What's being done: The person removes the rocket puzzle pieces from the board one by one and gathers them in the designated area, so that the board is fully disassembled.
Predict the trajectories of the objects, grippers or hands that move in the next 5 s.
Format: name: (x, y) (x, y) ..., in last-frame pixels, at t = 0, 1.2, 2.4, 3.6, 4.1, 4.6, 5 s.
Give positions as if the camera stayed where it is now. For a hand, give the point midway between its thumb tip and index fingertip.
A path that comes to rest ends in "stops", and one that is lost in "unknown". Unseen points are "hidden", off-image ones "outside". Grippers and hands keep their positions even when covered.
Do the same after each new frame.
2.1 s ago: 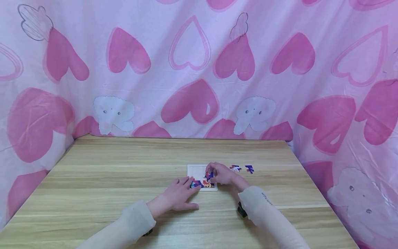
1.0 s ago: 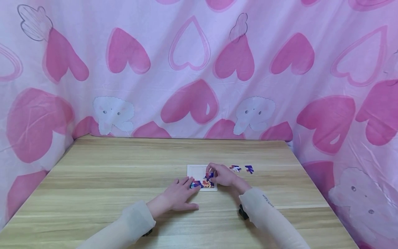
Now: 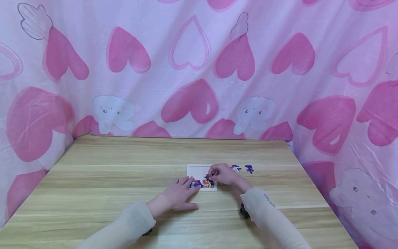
purple and red puzzle piece: (210, 177) (227, 167) (251, 178) stops
right hand: (210, 179) (226, 170) (253, 179) (242, 170) (218, 170) (204, 174) (197, 177)

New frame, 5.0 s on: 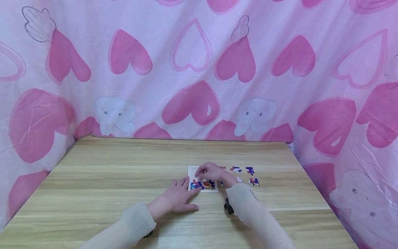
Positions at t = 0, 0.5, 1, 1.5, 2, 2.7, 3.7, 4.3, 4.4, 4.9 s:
blue and red corner puzzle piece: (195, 185) (195, 185) (195, 184) (196, 182) (207, 177) (222, 188) (228, 198) stops
right hand: (197, 178) (195, 181) (195, 181) (196, 177) (207, 173) (223, 184) (228, 191) (212, 184) (211, 184) (206, 185)

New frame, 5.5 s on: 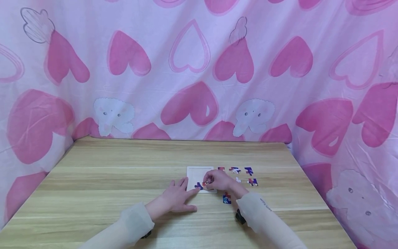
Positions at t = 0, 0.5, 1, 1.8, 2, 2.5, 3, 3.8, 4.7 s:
purple and orange edge puzzle piece: (201, 186) (201, 186) (201, 186) (209, 182) (216, 184) (231, 185) (240, 196) stops
right hand: (205, 187) (204, 186) (205, 186) (215, 182) (221, 182) (234, 184) (244, 193) (245, 191) (214, 183)

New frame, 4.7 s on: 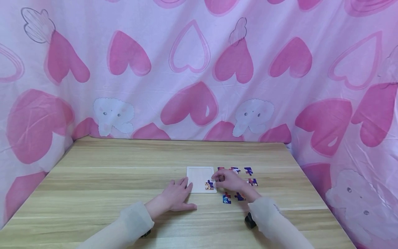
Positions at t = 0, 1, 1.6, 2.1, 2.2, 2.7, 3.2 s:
yellow and purple corner puzzle piece: (210, 185) (210, 185) (213, 184) (226, 187) (230, 187) (248, 192) hidden
right hand: (214, 183) (209, 186) (215, 183) (229, 185) (233, 185) (252, 189) unknown

